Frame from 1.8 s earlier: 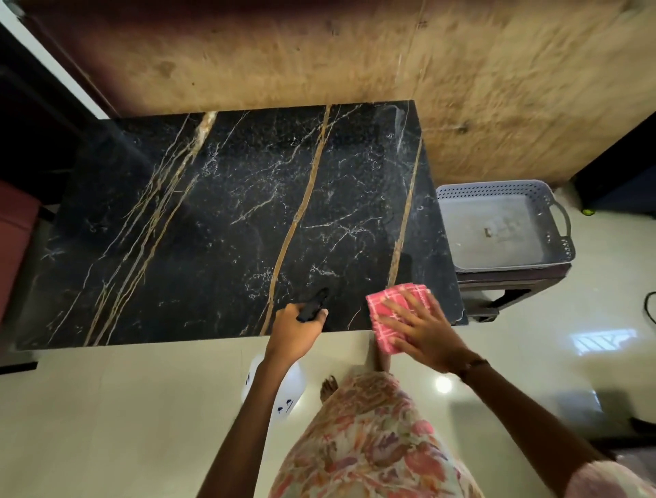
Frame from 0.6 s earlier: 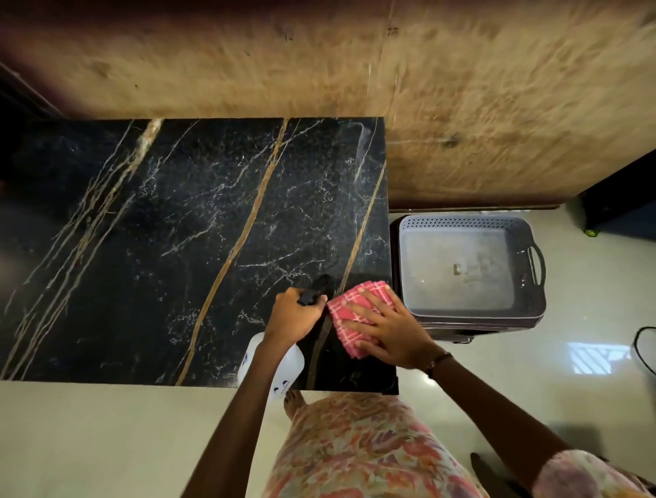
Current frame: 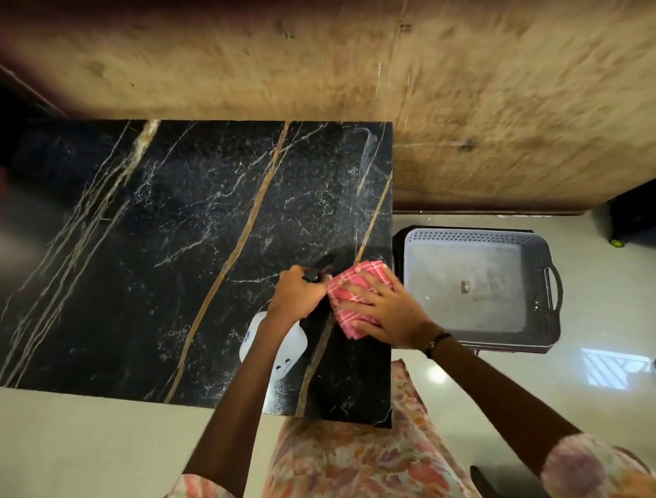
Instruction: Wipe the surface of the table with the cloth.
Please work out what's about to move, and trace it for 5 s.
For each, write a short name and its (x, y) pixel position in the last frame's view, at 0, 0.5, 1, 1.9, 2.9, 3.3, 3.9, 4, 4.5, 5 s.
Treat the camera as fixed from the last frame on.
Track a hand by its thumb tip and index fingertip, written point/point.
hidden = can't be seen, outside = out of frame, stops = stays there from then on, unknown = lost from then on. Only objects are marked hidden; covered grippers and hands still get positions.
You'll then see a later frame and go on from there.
white spray bottle with black nozzle: (283, 333) (284, 272) (289, 224) (260, 218) (217, 230) (214, 208) (165, 204) (144, 206) (28, 207) outside
pink checked cloth: (361, 298) (346, 247) (347, 171) (331, 175) (317, 166) (358, 125) (305, 129) (278, 128) (139, 127) (121, 127)
left hand: (329, 275)/(323, 289) (333, 223)/(325, 231) (333, 175)/(325, 187) (301, 170)/(297, 180) (257, 177)/(254, 189) (254, 162)/(249, 171) (194, 153)/(189, 164) (174, 154)/(170, 164) (62, 155)/(47, 163) (9, 163)/outside
right hand: (353, 321)/(340, 297) (335, 267)/(330, 251) (332, 191)/(334, 183) (319, 190)/(315, 175) (303, 178)/(303, 160) (342, 127)/(348, 112) (286, 126)/(303, 115) (258, 126)/(277, 115) (119, 134)/(135, 116) (96, 132)/(122, 109)

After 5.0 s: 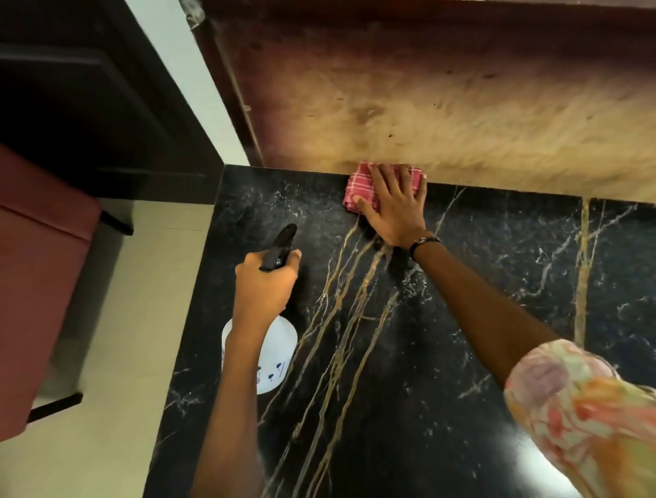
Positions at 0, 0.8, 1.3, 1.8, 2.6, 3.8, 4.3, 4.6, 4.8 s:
white spray bottle with black nozzle: (264, 334) (165, 400) (101, 438) (97, 426) outside outside outside outside outside
pink checked cloth: (382, 190) (248, 214) (224, 238) (215, 195) (184, 304) outside outside outside outside
left hand: (298, 248)/(294, 263) (176, 294)/(181, 306) (124, 328)/(131, 348) (143, 339)/(135, 359) (118, 407)/(118, 426) outside outside outside outside
right hand: (359, 196)/(374, 164) (232, 247)/(231, 210) (198, 272)/(207, 224) (192, 221)/(215, 201) (162, 337)/(185, 313) outside outside outside outside

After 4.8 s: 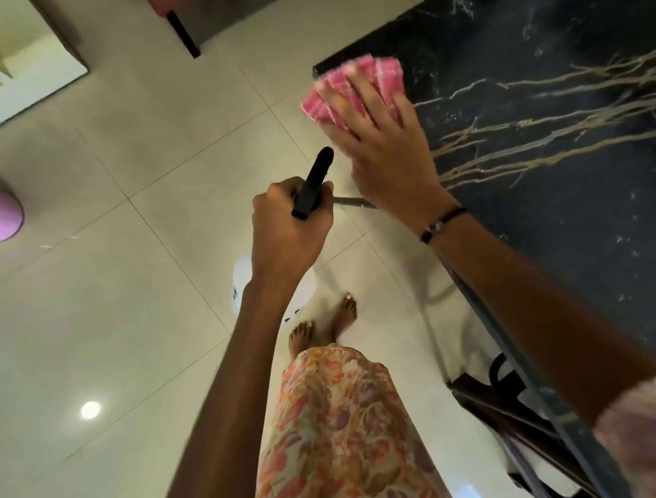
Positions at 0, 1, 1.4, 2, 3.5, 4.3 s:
white spray bottle with black nozzle: (279, 271) (374, 425) outside outside outside outside
pink checked cloth: (357, 105) (516, 333) outside outside outside outside
left hand: (328, 178)/(316, 212) (459, 361)/(426, 371) (514, 469)/(478, 470) outside outside outside
right hand: (361, 152)/(329, 110) (507, 351)/(475, 326) outside/(598, 490) outside outside outside

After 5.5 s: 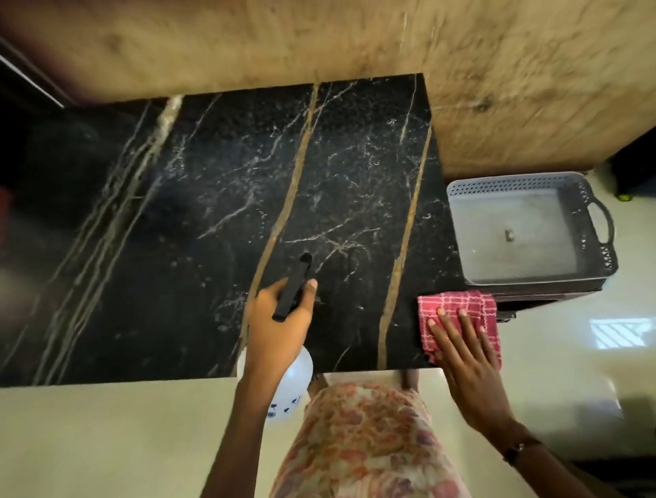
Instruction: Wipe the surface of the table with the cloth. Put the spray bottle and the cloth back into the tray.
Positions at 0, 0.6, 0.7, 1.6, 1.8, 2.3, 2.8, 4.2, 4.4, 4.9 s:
white spray bottle with black nozzle: (280, 365) (153, 424) (127, 431) outside outside outside (89, 328) (504, 224) (491, 227) (493, 229)
pink checked cloth: (459, 328) (303, 336) (306, 333) (116, 330) (106, 331) stops
left hand: (313, 280)/(312, 303) (156, 334)/(165, 350) (122, 340)/(131, 356) outside outside outside (30, 279)/(32, 253) (485, 231)/(476, 219) (489, 234)/(480, 224) (491, 229)/(483, 221)
right hand: (443, 354)/(436, 320) (280, 394)/(274, 344) (300, 388)/(281, 343) (55, 390)/(75, 332) (36, 380)/(68, 328) outside (79, 328)/(81, 284) (502, 225)/(510, 214) (493, 233)/(501, 218) (521, 246)/(536, 223)

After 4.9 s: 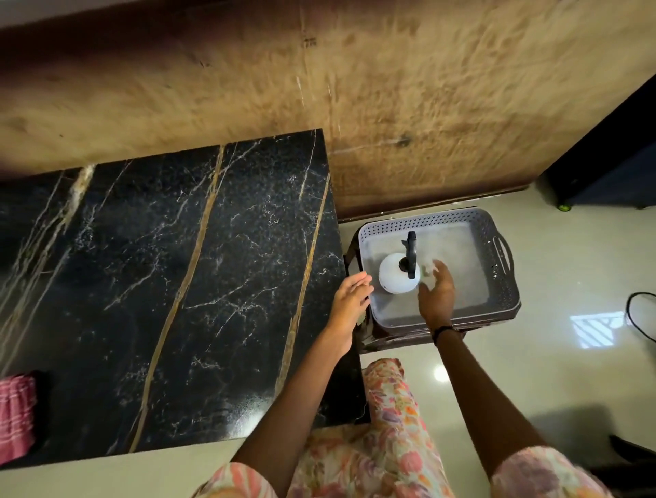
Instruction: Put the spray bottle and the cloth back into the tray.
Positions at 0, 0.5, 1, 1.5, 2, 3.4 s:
pink checked cloth: (12, 416) (12, 416) (12, 416) (14, 418) (52, 399) (451, 270)
left hand: (370, 286)/(369, 275) (213, 345)/(221, 336) outside outside (6, 410)/(27, 397) (422, 281)/(419, 255)
right hand: (420, 289)/(433, 265) (245, 324)/(237, 298) (3, 420)/(18, 391) (10, 418)/(38, 391) (26, 415)/(50, 379) (460, 267)/(466, 259)

